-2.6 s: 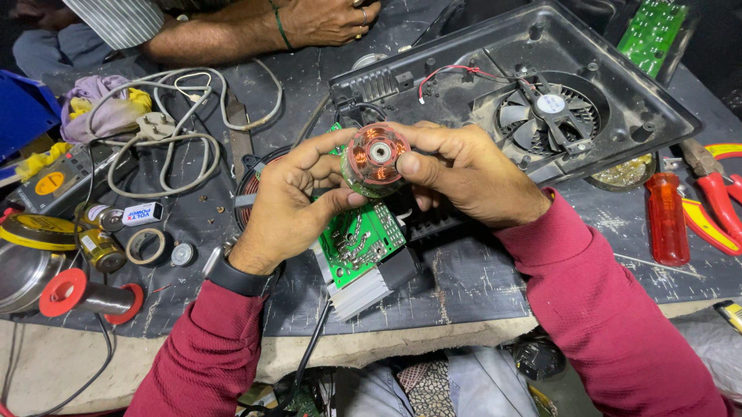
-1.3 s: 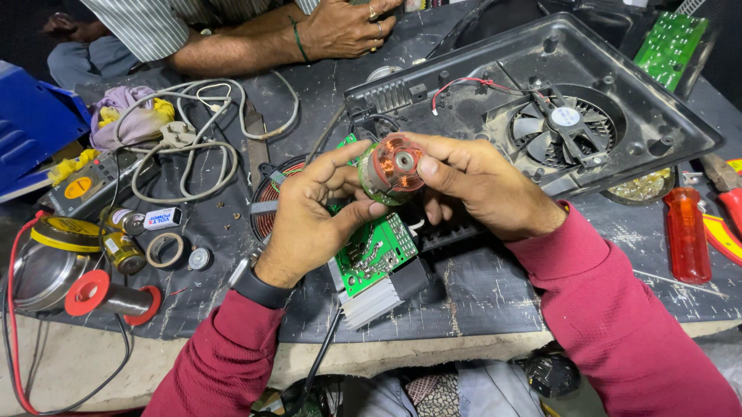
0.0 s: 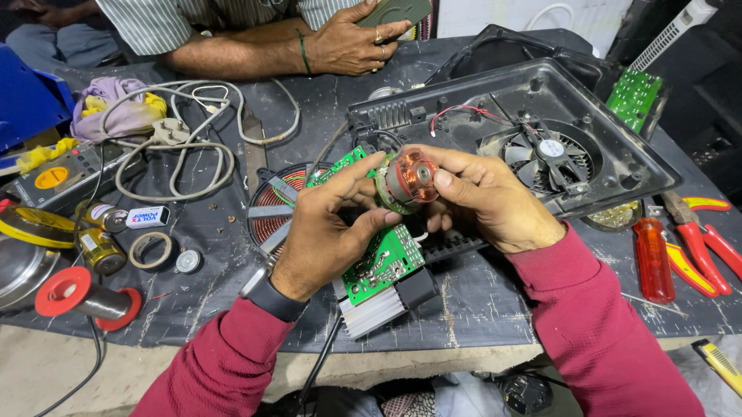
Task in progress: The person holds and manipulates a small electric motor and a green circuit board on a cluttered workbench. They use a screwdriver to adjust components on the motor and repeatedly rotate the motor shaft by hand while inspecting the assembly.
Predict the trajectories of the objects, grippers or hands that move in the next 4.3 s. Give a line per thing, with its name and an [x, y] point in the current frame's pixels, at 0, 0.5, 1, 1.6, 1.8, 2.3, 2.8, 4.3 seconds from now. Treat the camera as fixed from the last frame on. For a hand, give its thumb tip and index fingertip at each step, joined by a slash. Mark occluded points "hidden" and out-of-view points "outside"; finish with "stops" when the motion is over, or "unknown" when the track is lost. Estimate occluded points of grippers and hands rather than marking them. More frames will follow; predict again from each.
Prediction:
small motor with copper coils and round green board: [409, 181] [412, 183] [410, 182] [416, 183] [408, 178] [436, 171] [414, 189] [428, 193]
left hand: [394, 218]/[382, 154] [391, 219]/[378, 153] [390, 220]/[382, 162] [389, 218]/[375, 151] [382, 210]/[362, 146] [390, 215]/[369, 154] [390, 223]/[371, 204] [403, 229]/[377, 225]
right hand: [438, 176]/[407, 155] [438, 181]/[413, 151] [437, 180]/[412, 151] [437, 179]/[417, 148] [436, 200]/[416, 142] [453, 208]/[433, 136] [436, 229]/[402, 153] [499, 133]/[412, 154]

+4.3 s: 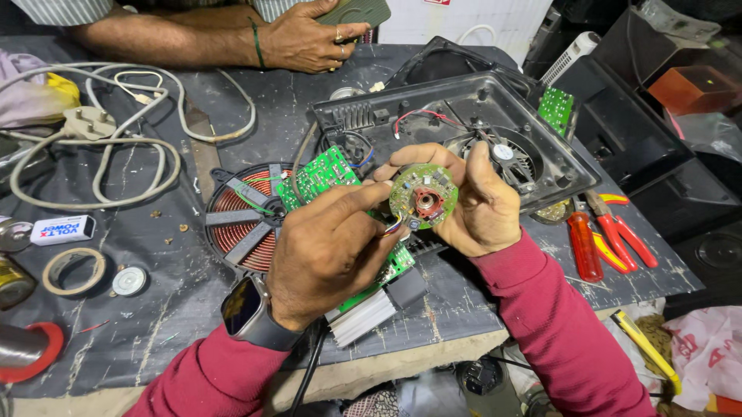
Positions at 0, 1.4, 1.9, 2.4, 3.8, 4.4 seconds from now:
right hand: [489, 138]/[398, 155] [499, 138]/[398, 161] [502, 141]/[395, 162] [505, 139]/[393, 161] [448, 223]/[392, 165] [444, 240]/[393, 164]

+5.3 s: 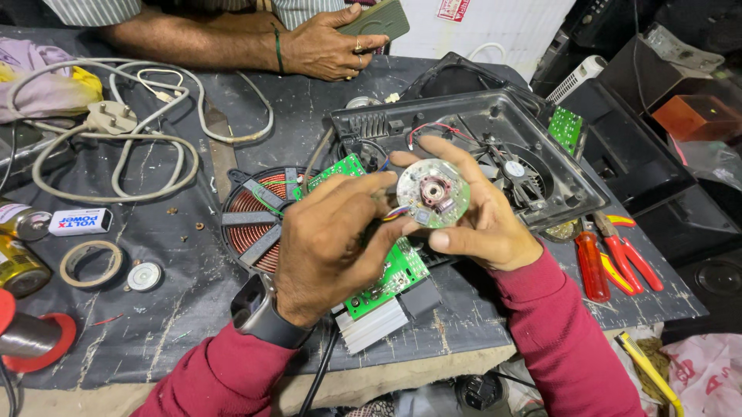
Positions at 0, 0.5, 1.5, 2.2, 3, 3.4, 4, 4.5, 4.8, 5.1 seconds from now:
left hand: [407, 223]/[382, 216] [399, 199]/[398, 181] [394, 198]/[389, 204] [404, 209]/[400, 201] [410, 218]/[401, 210] [407, 214]/[406, 211] [405, 210]/[399, 205] [404, 206]/[399, 205] [401, 202]/[397, 206] [402, 207]/[392, 212]
right hand: [431, 239]/[421, 140] [443, 219]/[402, 167] [472, 170]/[408, 162] [476, 173]/[426, 154] [476, 166]/[421, 158] [471, 163]/[417, 162] [464, 160]/[414, 174] stops

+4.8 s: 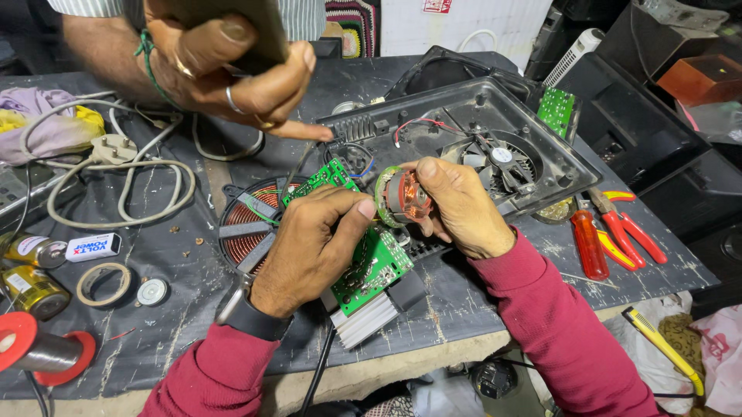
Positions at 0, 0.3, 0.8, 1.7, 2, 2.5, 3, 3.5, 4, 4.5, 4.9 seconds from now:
left hand: [368, 206]/[369, 209] [372, 210]/[366, 216] [373, 213]/[375, 206] [383, 223]/[371, 211] [374, 223]/[368, 215] [371, 220]/[365, 216] [360, 206]/[352, 221] [353, 205]/[355, 210] [355, 205]/[356, 204] [359, 203]/[359, 202] [358, 198]/[359, 195]
right hand: [428, 161]/[392, 179] [427, 162]/[392, 181] [432, 159]/[404, 195] [427, 171]/[393, 168] [422, 177]/[396, 184] [424, 177]/[399, 194] [421, 170]/[406, 208] [424, 166]/[404, 211] [427, 161]/[405, 211] [427, 157]/[391, 184] [425, 155]/[400, 195]

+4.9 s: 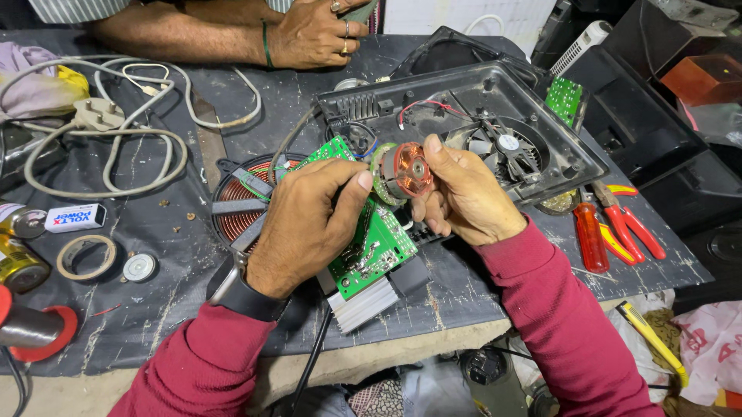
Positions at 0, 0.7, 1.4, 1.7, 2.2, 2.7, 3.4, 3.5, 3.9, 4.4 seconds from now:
left hand: [368, 177]/[367, 175] [377, 192]/[387, 145] [374, 192]/[382, 142] [370, 196]/[381, 143] [365, 198]/[378, 149] [368, 201]/[384, 151] [371, 203]/[383, 155] [373, 201]/[383, 158] [381, 200]/[381, 159] [378, 207]/[375, 133]
right hand: [439, 136]/[408, 177] [437, 143]/[396, 145] [425, 185]/[400, 155] [427, 189]/[403, 155] [431, 203]/[410, 155] [431, 208]/[414, 156] [439, 198]/[413, 156] [450, 180]/[415, 157] [460, 146]/[412, 155] [444, 157]/[417, 137]

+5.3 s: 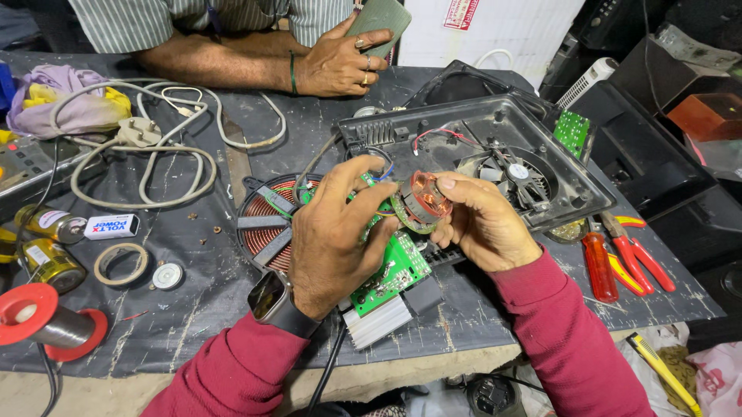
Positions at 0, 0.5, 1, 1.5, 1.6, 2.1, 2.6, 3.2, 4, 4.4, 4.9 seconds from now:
left hand: [392, 224]/[390, 183] [408, 235]/[387, 172] [411, 241]/[395, 184] [409, 237]/[397, 177] [411, 238]/[396, 177] [413, 241]/[397, 179] [413, 243]/[399, 182] [412, 242]/[400, 182] [409, 241]/[400, 183] [412, 243]/[403, 186] [416, 246]/[400, 195]
right hand: [448, 179]/[421, 184] [458, 177]/[428, 174] [451, 188]/[418, 171] [451, 186]/[417, 166] [451, 187]/[417, 165] [449, 184]/[417, 171] [450, 183]/[415, 170] [449, 184]/[415, 170] [448, 184]/[412, 173] [445, 182]/[409, 179] [446, 178]/[404, 185]

